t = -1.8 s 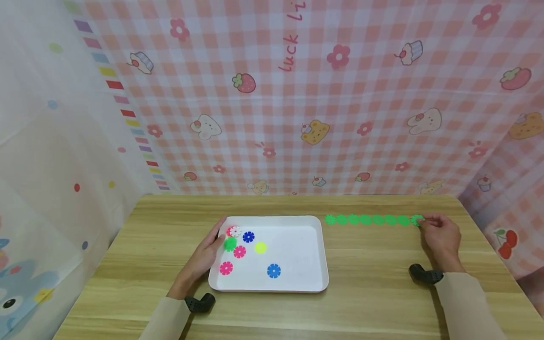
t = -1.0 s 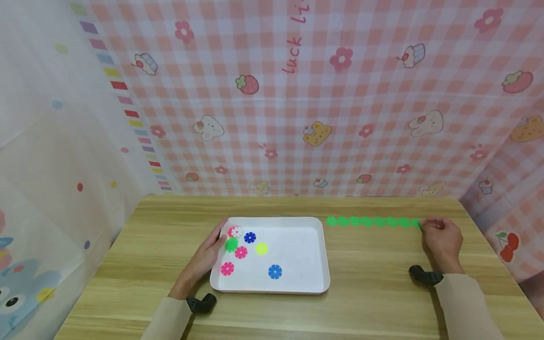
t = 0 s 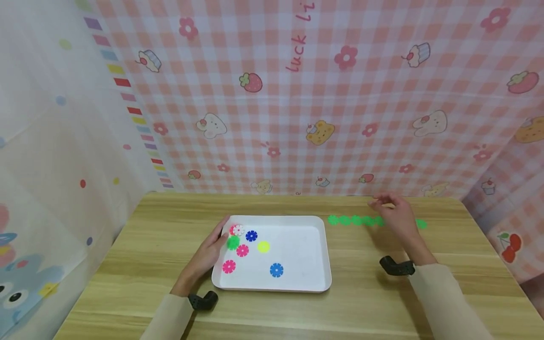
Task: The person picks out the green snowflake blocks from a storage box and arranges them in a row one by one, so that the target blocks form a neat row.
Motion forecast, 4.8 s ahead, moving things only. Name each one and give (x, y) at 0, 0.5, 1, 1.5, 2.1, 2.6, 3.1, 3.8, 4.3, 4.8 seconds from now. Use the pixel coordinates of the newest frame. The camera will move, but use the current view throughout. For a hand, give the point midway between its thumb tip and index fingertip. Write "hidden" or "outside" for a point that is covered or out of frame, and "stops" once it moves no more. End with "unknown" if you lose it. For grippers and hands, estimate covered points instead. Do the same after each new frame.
green snowflake block: (234, 242) (234, 242) (234, 242) (234, 242) (233, 241) (234, 240) (236, 240) (238, 240) (249, 235) (269, 227)
right hand: (366, 199) (309, 206) (267, 222) (244, 236) (234, 237) (236, 239) (237, 238) (240, 236) (249, 229) (268, 222)

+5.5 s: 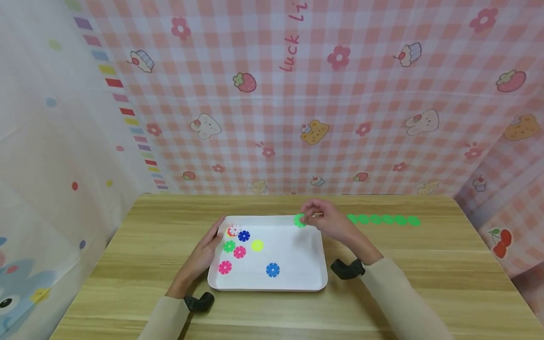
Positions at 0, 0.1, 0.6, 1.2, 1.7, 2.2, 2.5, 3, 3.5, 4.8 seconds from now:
green snowflake block: (300, 220) (307, 219) (352, 213) (404, 213) (428, 217) (429, 220) stops
right hand: (299, 214) (305, 213) (349, 208) (398, 208) (421, 213) (423, 215) (423, 216) (422, 217) (423, 219) (362, 195)

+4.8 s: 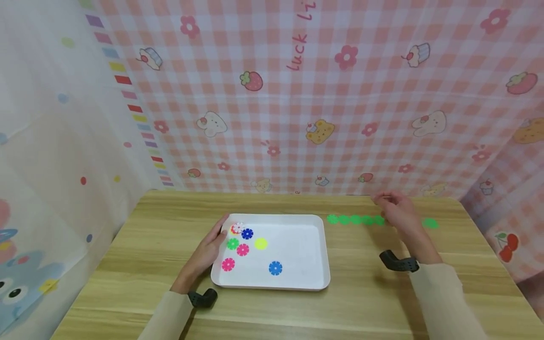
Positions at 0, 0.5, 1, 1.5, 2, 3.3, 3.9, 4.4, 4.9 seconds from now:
right hand: (367, 196) (320, 197) (285, 206) (254, 223) (239, 236) (234, 240) (237, 242) (237, 242) (241, 236)

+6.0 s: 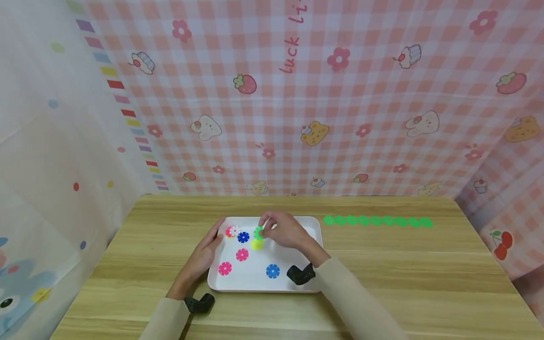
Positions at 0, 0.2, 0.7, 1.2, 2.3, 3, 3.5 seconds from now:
green snowflake block: (259, 233) (266, 233) (286, 228) (317, 222) (423, 214) (442, 221) (440, 221)
right hand: (259, 228) (266, 228) (285, 224) (316, 216) (415, 210) (436, 218) (435, 219)

